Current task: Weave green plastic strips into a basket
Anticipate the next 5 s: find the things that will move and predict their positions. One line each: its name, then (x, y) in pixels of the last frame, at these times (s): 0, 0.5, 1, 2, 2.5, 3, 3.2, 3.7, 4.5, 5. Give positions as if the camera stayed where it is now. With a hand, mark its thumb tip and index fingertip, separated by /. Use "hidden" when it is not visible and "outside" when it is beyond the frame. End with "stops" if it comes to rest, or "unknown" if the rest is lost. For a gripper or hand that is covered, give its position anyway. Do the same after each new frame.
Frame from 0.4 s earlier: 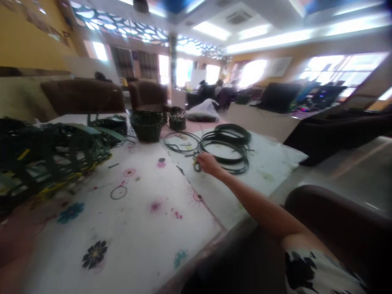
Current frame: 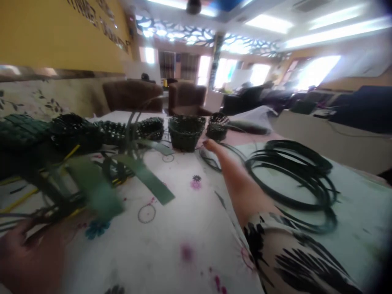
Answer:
unfinished green and yellow woven basket base: hidden hidden (93, 178) (115, 209) (120, 216) (128, 210) (127, 209) (128, 213) (130, 208) (129, 207)

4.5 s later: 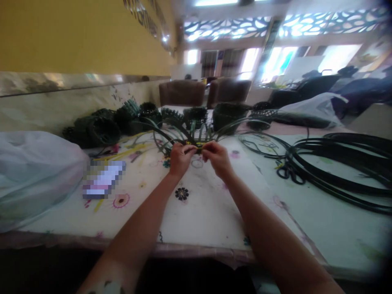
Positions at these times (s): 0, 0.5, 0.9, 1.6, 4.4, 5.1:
right hand: (203, 151)/(205, 150) (201, 154)/(203, 150) (203, 154)/(209, 150) (204, 150)/(205, 156) (204, 152)/(206, 154) (199, 160)/(201, 162)

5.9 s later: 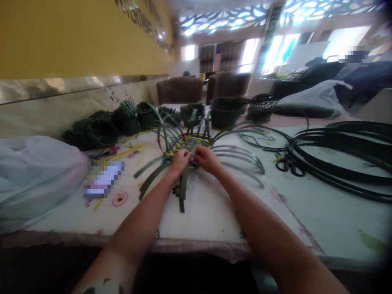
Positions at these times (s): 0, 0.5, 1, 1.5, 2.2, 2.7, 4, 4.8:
right hand: (195, 156)/(198, 158) (197, 155)/(201, 156) (197, 154)/(201, 156) (198, 153)/(202, 154) (200, 154)/(197, 153) (200, 154)/(202, 154) (201, 151)/(205, 149) (204, 146)/(206, 147)

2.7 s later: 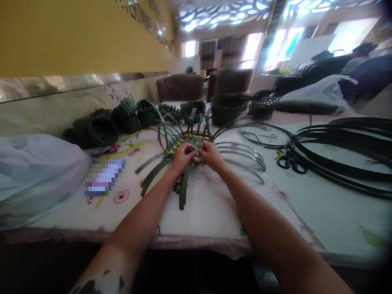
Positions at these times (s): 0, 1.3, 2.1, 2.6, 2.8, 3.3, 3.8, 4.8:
right hand: (200, 151)/(202, 152) (201, 149)/(205, 147) (205, 143)/(206, 145) (199, 146)/(200, 148) (200, 146)/(202, 148) (196, 148)/(198, 149) (198, 150)/(199, 152) (197, 150)/(202, 150)

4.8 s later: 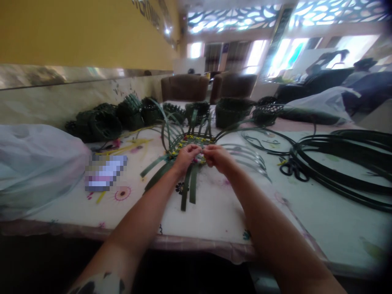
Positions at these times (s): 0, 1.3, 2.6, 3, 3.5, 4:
right hand: (202, 151)/(207, 152) (206, 156)/(210, 158) (209, 147)/(211, 150) (204, 161)/(208, 161) (201, 157)/(203, 158) (203, 150)/(206, 152)

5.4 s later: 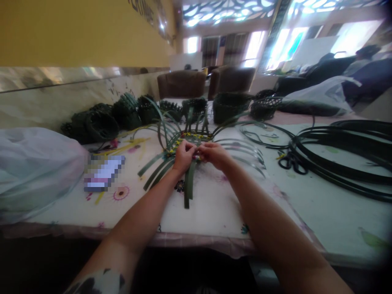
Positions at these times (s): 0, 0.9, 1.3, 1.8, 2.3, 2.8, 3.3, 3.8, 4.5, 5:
left hand: (196, 147)/(194, 148) (203, 150)/(202, 147) (200, 147)/(199, 149) (198, 146)/(197, 148) (196, 143)/(194, 146) (198, 144)/(195, 146) (200, 148)/(197, 151) (199, 148)/(197, 149) (180, 170)/(184, 164) (190, 164)/(193, 163)
right hand: (197, 146)/(201, 149) (201, 150)/(206, 151) (201, 146)/(204, 149) (199, 147)/(203, 149) (198, 146)/(199, 151) (198, 148)/(203, 149) (198, 144)/(203, 148) (203, 147)/(202, 145) (218, 137)/(218, 136) (220, 138)/(219, 137)

